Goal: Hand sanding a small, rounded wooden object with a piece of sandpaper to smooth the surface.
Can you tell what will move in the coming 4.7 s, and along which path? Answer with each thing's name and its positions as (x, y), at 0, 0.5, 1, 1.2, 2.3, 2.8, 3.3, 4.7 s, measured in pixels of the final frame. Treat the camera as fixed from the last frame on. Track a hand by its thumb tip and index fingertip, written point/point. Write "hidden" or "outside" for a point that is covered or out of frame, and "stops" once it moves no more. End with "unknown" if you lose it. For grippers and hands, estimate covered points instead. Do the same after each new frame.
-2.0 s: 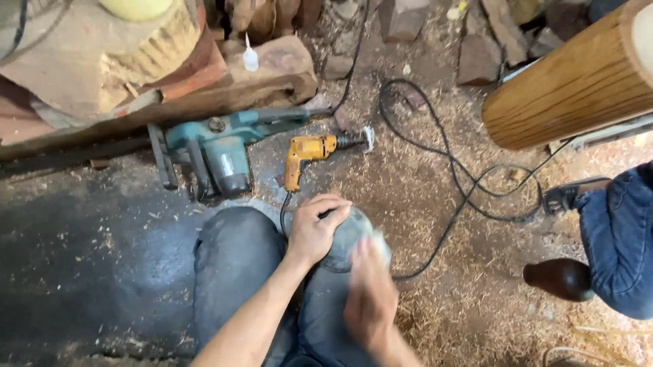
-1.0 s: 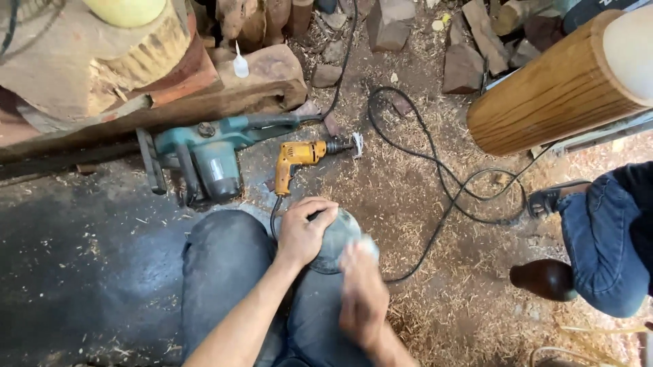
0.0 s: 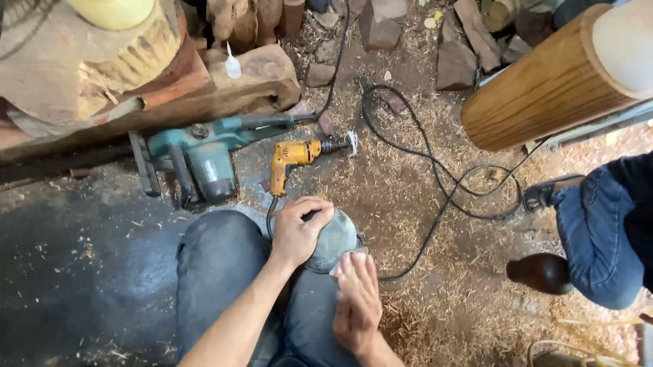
piece of sandpaper: (349, 261) (350, 203) (366, 255) (367, 247) (362, 255) (358, 225) (348, 218) (350, 253)
left hand: (332, 210)/(333, 207) (329, 209)/(327, 201) (332, 217)/(339, 206) (331, 218)/(338, 207) (329, 217)/(338, 209) (334, 214)/(333, 200) (319, 206)/(321, 198) (318, 206)/(322, 197)
right hand: (353, 286)/(339, 264) (356, 220)/(346, 204) (356, 280)/(353, 261) (355, 274)/(351, 250) (358, 277)/(346, 253) (351, 253)/(351, 224) (335, 241)/(334, 217) (344, 273)/(344, 245)

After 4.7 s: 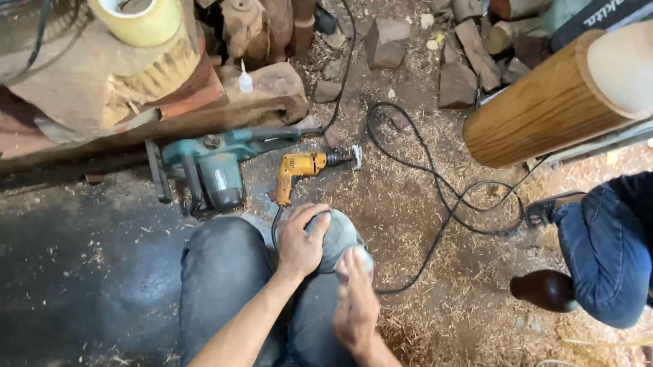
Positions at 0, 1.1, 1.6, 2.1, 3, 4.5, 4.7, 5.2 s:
round dark gray wooden piece: (333, 241) (329, 236) (333, 238) (335, 242) (350, 256) (337, 257) (338, 261) (327, 258)
piece of sandpaper: (356, 261) (354, 216) (357, 253) (360, 216) (386, 262) (358, 239) (364, 244) (355, 240)
left hand: (326, 215)/(329, 207) (325, 211)/(328, 204) (324, 212)/(327, 204) (332, 217)/(338, 209) (351, 236)/(361, 229) (333, 219)/(344, 220) (343, 224)/(347, 232) (332, 216)/(326, 222)
right hand: (350, 280)/(350, 253) (351, 231)/(348, 221) (350, 265)/(354, 241) (362, 238)/(357, 218) (387, 279)/(377, 257) (354, 267)/(350, 245) (358, 277)/(349, 255) (346, 264)/(348, 239)

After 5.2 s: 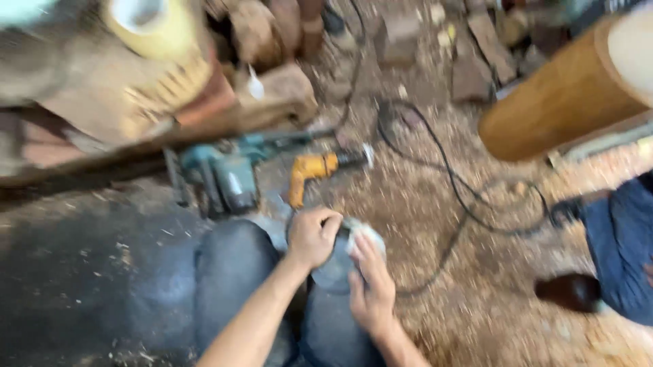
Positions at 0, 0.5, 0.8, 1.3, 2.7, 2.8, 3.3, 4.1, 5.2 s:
round dark gray wooden piece: (337, 258) (341, 254) (346, 253) (346, 249) (344, 248) (343, 247) (349, 250) stops
piece of sandpaper: (363, 240) (370, 238) (363, 225) (369, 220) (361, 263) (367, 249) (365, 217) (408, 258) (376, 259)
left hand: (340, 216)/(336, 222) (321, 152)/(287, 116) (342, 225)/(340, 215) (342, 216)/(344, 211) (329, 221)/(336, 214) (332, 222)/(339, 214) (343, 223)/(350, 215) (354, 229)/(362, 221) (352, 219)/(358, 215)
right hand: (354, 263)/(356, 238) (356, 261)/(367, 234) (371, 246)/(364, 221) (366, 255)/(361, 228) (359, 289)/(348, 263) (365, 273)/(350, 253) (375, 241)/(361, 223) (412, 282)/(401, 262) (369, 283)/(367, 254)

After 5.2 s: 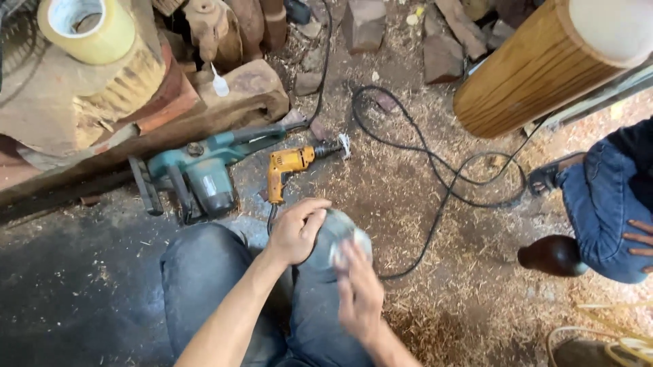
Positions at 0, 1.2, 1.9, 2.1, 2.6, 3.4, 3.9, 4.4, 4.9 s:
round dark gray wooden piece: (326, 241) (324, 250) (325, 249) (326, 252) (330, 254) (324, 237) (319, 238) (318, 241) (347, 253)
piece of sandpaper: (350, 248) (338, 241) (336, 266) (342, 229) (364, 230) (343, 211) (339, 231) (324, 293) (369, 217)
left hand: (325, 210)/(332, 205) (312, 225)/(317, 216) (305, 223)/(318, 217) (309, 225)/(320, 218) (314, 229)/(326, 221) (315, 213)/(313, 202) (306, 210)/(312, 204) (312, 220)/(318, 209) (353, 232)/(341, 214)
right hand: (344, 272)/(341, 243) (337, 269)/(326, 247) (336, 288)/(334, 263) (341, 260)/(330, 242) (364, 256)/(363, 233) (331, 241)/(339, 214) (333, 254)/(324, 232) (333, 326)/(323, 316) (379, 238)/(363, 223)

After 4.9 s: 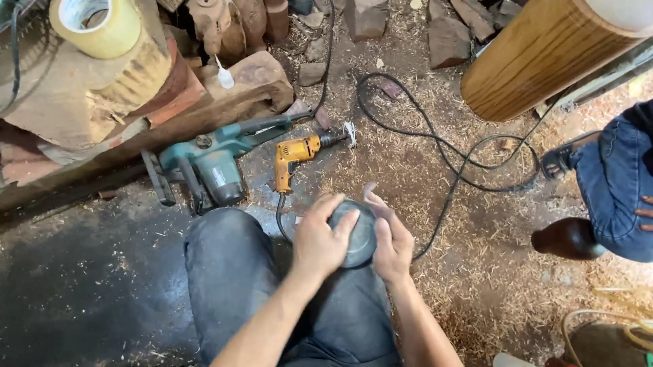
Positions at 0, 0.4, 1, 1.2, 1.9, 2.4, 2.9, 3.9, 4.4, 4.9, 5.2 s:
round dark gray wooden piece: (352, 233) (334, 226) (327, 227) (327, 226) (330, 230) (332, 233) (334, 232) (321, 227) (306, 234) (332, 248) (330, 260)
piece of sandpaper: (372, 198) (352, 201) (345, 210) (345, 216) (370, 174) (341, 197) (356, 196) (343, 203) (380, 228) (381, 200) (331, 220)
left hand: (357, 213)/(345, 197) (330, 197)/(331, 193) (315, 202)/(318, 195) (315, 201)/(319, 197) (319, 204)/(327, 199) (317, 209)/(320, 200) (315, 215)/(307, 209) (291, 211)/(299, 193) (274, 242)/(289, 213) (358, 276)/(347, 269) (329, 255)/(292, 208)
right hand: (383, 217)/(367, 203) (346, 230)/(339, 209) (344, 234)/(335, 216) (340, 240)/(336, 219) (372, 173)/(359, 166) (352, 215)/(339, 202) (358, 220)/(348, 201) (334, 240)/(329, 217) (388, 247)/(372, 225) (388, 230)/(385, 215) (360, 231)/(344, 215)

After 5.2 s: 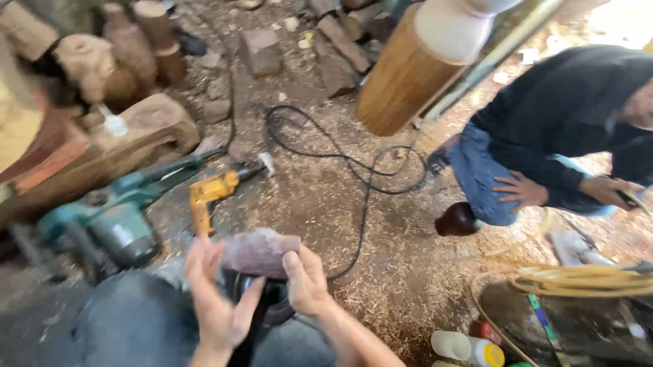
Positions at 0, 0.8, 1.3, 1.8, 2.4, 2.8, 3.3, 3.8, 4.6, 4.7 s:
round dark gray wooden piece: (265, 293) (259, 247) (272, 241) (267, 225) (275, 239) (278, 236) (278, 229) (285, 236) stops
piece of sandpaper: (259, 253) (227, 221) (245, 215) (257, 239) (254, 207) (265, 259) (253, 198) (250, 207) (260, 207) (261, 234)
left hand: (264, 287)/(216, 250) (235, 234)/(239, 212) (256, 238)/(266, 214) (273, 254)/(279, 229) (254, 203)/(269, 198) (285, 279)/(283, 246) (265, 217)/(267, 196) (257, 205)/(268, 199) (269, 227)/(276, 203) (276, 249)/(279, 222)
right hand: (289, 257)/(272, 245) (277, 227)/(272, 221) (286, 214)/(284, 212) (289, 214)/(289, 209) (302, 218)/(304, 211) (301, 218)/(298, 212) (292, 207)/(293, 202) (309, 215)/(304, 194) (298, 213)/(298, 211) (300, 210)/(299, 208)

